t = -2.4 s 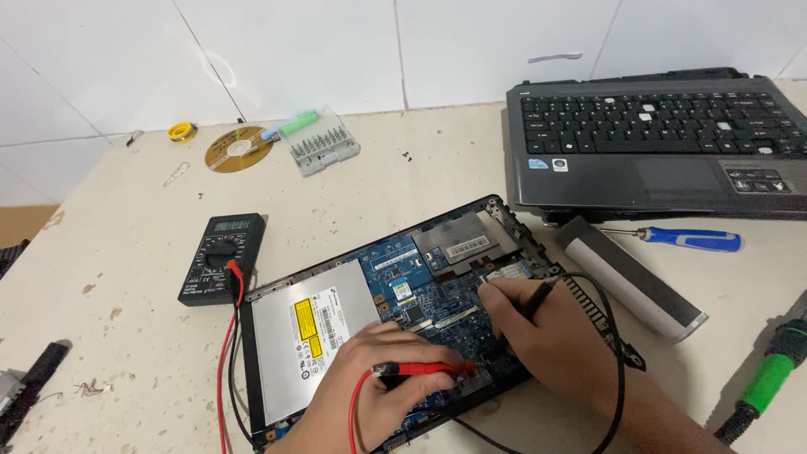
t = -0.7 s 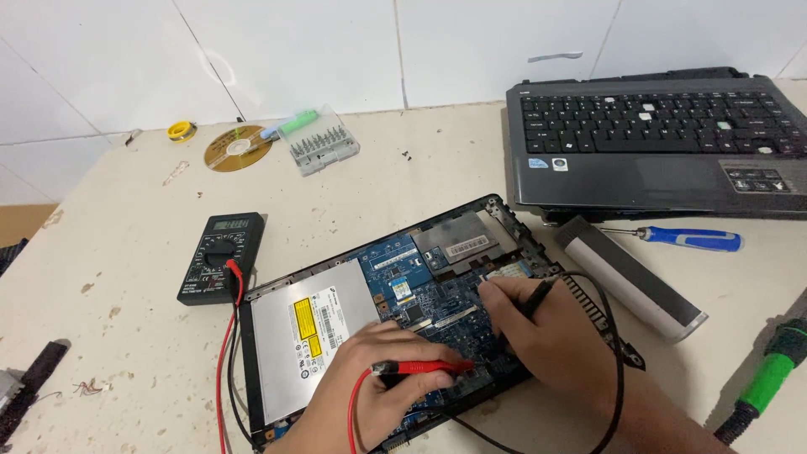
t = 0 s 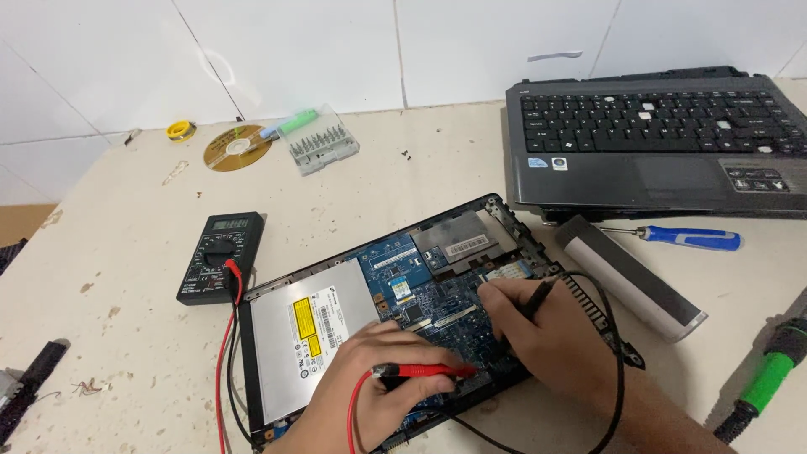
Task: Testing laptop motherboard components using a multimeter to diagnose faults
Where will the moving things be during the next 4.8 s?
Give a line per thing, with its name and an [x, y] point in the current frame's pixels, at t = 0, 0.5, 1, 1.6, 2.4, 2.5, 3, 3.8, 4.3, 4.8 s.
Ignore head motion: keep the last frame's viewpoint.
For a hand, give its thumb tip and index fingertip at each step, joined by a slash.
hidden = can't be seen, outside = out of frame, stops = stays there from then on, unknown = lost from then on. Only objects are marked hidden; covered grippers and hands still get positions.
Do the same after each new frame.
left hand: [460, 378]/[466, 368] [459, 375]/[468, 367] [460, 373]/[466, 367] [461, 382]/[469, 368] [461, 380]/[469, 370] [460, 377]/[471, 366] [453, 366]/[460, 361] [454, 365]/[459, 361] [453, 364]/[459, 365] [450, 357]/[456, 364]

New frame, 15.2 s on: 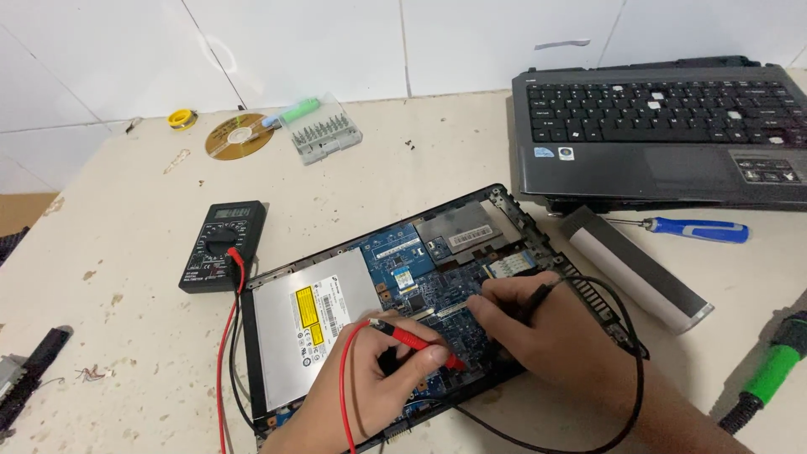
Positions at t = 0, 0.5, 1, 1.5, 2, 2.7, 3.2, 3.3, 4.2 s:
red multimeter probe: [419, 344] [417, 343] [418, 344] [418, 344] [418, 344] [422, 350] [421, 348] [422, 345] [468, 352]
black multimeter probe: [528, 308] [532, 311] [527, 312] [526, 312] [527, 312] [543, 289] [563, 289] [569, 299] [633, 360]
left hand: [445, 342]/[451, 361] [442, 340]/[437, 370] [445, 343]/[458, 360] [447, 344]/[454, 358] [445, 344]/[453, 359] [453, 355]/[457, 358] [451, 349]/[459, 365] [453, 349]/[463, 369] [498, 350]/[513, 337]
right hand: [469, 301]/[514, 330] [468, 303]/[516, 337] [468, 307]/[517, 337] [468, 308]/[505, 341] [468, 307]/[509, 342] [497, 270]/[527, 319] [527, 259]/[533, 321] [534, 268]/[535, 321] [575, 344]/[581, 352]

